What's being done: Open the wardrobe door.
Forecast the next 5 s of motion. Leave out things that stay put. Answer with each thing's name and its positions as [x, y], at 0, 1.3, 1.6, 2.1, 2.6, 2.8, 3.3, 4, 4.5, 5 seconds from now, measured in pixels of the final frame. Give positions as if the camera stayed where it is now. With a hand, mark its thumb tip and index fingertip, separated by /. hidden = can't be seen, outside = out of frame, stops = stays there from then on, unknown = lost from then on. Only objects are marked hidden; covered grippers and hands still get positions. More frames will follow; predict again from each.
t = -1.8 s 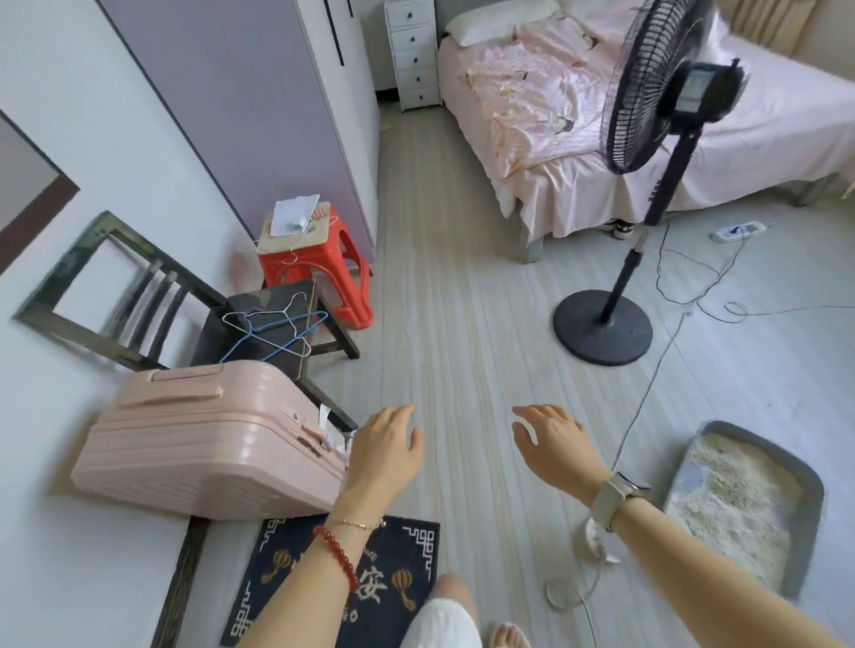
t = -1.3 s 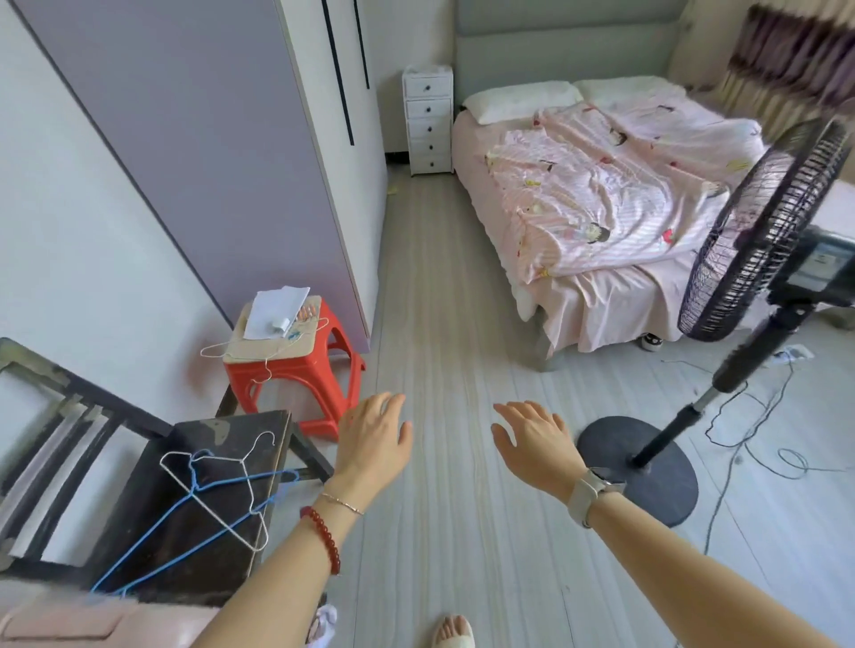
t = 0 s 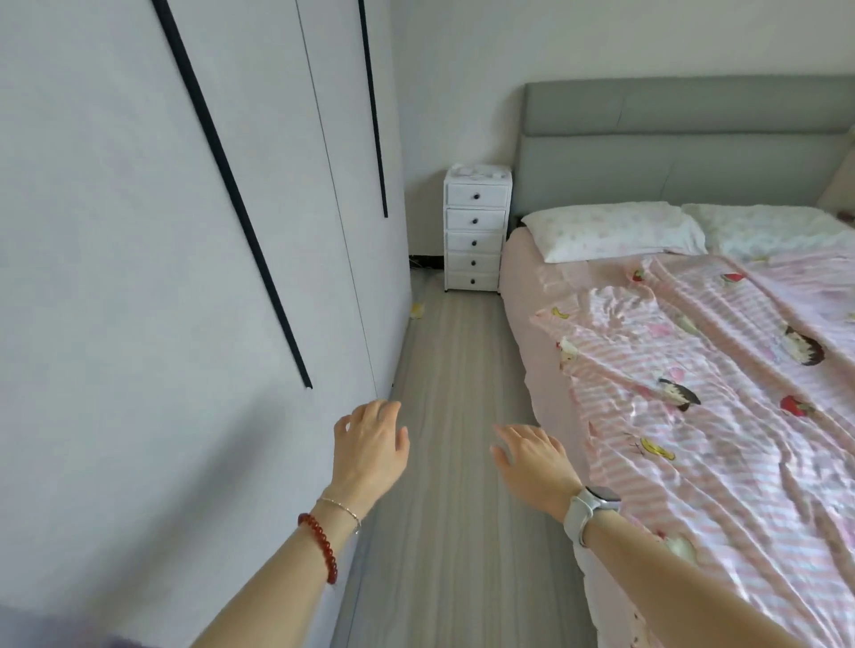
wardrobe door with long black handle: [147, 347] [147, 347] outside [173, 215] [188, 455] [91, 592] [164, 455] [164, 455] hidden hidden
plain wardrobe door: [301, 234] [301, 234] [301, 234] [301, 234] [301, 234] [301, 234] [301, 234] [306, 123] [396, 130] [386, 118]
left hand: [397, 424]/[395, 400] [236, 100]/[200, 118] [216, 133]/[209, 147] [405, 166]/[413, 169] [607, 327]/[568, 342] [602, 418]/[667, 511] [255, 254]/[207, 250] [339, 158]/[299, 125] [486, 131]/[469, 98] [472, 126]/[483, 84]
right hand: [496, 441]/[494, 421] [253, 149]/[217, 111] [273, 175]/[229, 145] [401, 237]/[369, 201] [492, 393]/[493, 395] [454, 401]/[433, 422] [320, 230]/[283, 239] [357, 172]/[324, 153] [475, 140]/[456, 119] [498, 115]/[490, 117]

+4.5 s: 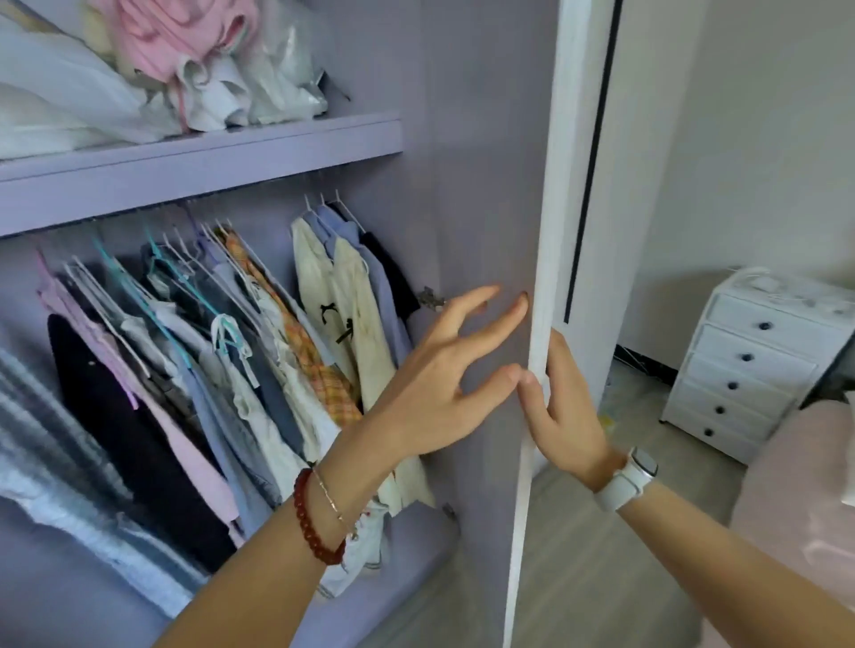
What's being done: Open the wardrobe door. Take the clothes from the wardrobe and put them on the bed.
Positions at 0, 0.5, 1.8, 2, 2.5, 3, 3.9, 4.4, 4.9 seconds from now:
plain wardrobe door: [492, 267] [552, 226] [586, 251] stops
black short-sleeved top on hanger: [387, 274] [387, 274] [377, 270] [367, 278] [345, 267] [381, 313] outside hidden hidden
left hand: [516, 361]/[519, 288] [632, 288]/[680, 226] [361, 273]/[358, 266] [345, 274]/[331, 271] [322, 296]/[338, 249] [368, 263]/[354, 236] outside unknown
right hand: [519, 356]/[516, 303] [695, 284]/[689, 278] [385, 261]/[388, 249] [367, 259]/[371, 252] [362, 224]/[373, 231] [412, 291]/[417, 299] outside unknown

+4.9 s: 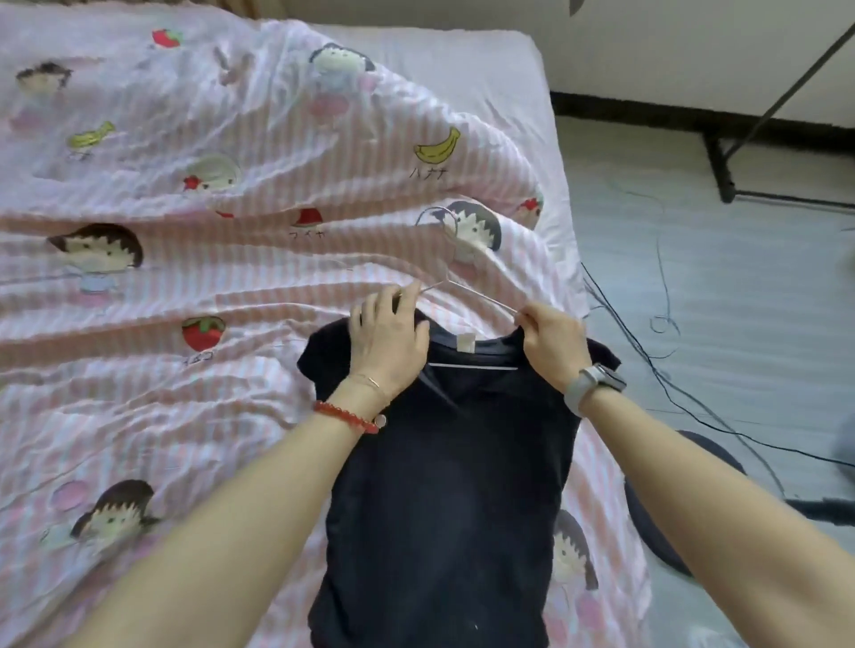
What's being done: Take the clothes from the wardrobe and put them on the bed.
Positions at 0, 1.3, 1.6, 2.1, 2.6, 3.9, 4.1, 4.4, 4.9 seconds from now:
black short-sleeved top on hanger: [448, 481] [472, 417] stops
blue button-up shirt on hanger: hidden hidden hidden hidden hidden hidden outside outside [132, 467]
left hand: [422, 317]/[414, 279] outside unknown
right hand: [525, 317]/[518, 325] outside unknown

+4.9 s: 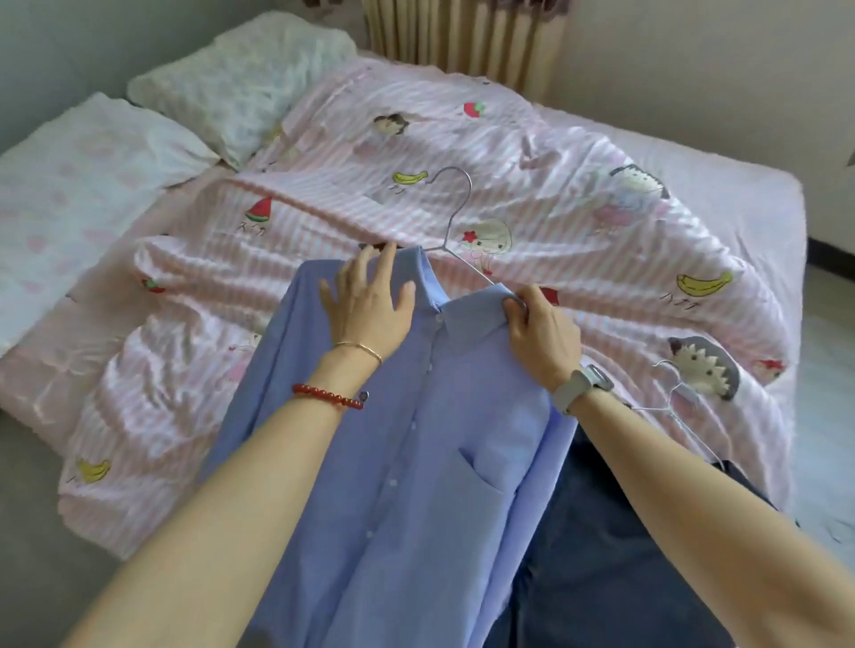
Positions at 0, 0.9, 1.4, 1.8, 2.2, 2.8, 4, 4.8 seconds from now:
blue button-up shirt on hanger: [407, 468] [355, 472] stops
left hand: [405, 281]/[388, 238] [337, 414]/[330, 383] outside unknown
right hand: [515, 294]/[518, 298] [403, 355]/[407, 323] outside unknown

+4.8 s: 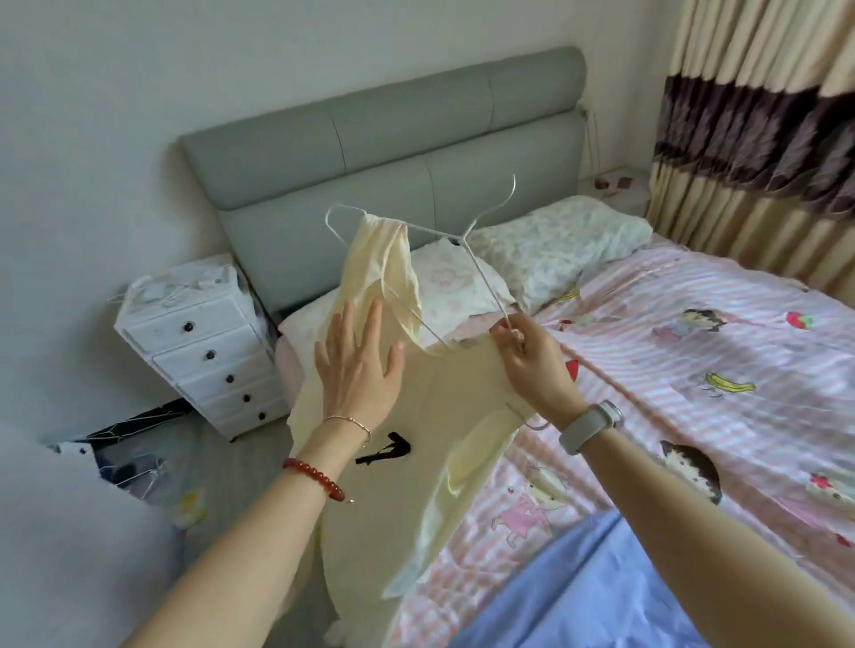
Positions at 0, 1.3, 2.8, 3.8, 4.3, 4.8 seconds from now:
cream garment with black bows on hanger: [394, 441] [442, 470] stops
left hand: [398, 336]/[376, 299] [508, 521]/[509, 494] unknown
right hand: [498, 324]/[494, 335] [579, 468]/[585, 440] unknown

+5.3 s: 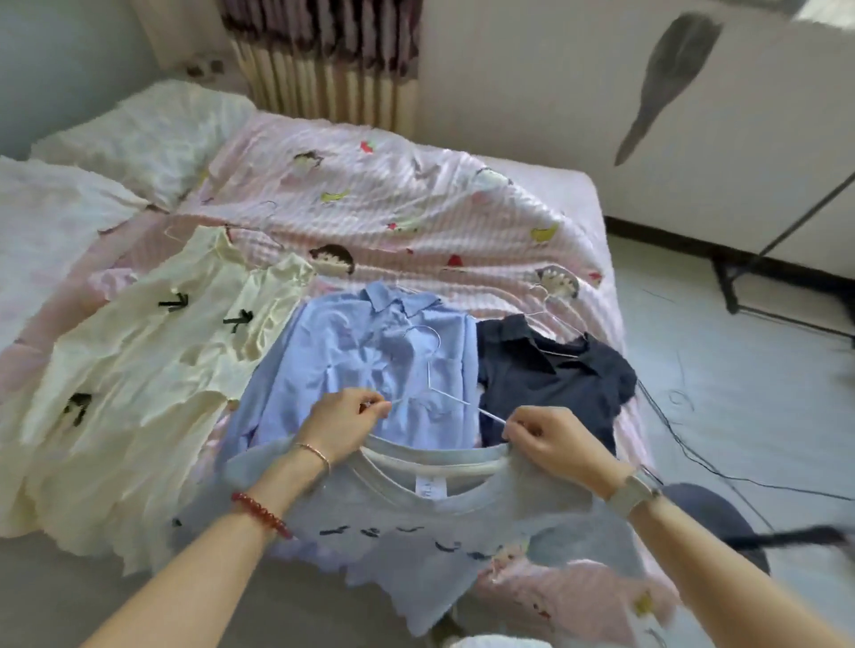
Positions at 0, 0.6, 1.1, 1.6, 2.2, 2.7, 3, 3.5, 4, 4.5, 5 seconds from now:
grey dog-print T-shirt on hanger: [421, 534] [591, 374] [548, 385] [556, 381] hidden hidden hidden hidden hidden hidden hidden
left hand: [384, 400]/[385, 417] [576, 268]/[571, 276] [537, 364]/[527, 349] [488, 334]/[487, 316] outside unknown
right hand: [510, 425]/[513, 442] [662, 293]/[656, 298] [597, 318]/[601, 307] [534, 332]/[529, 318] [16, 538]/outside unknown

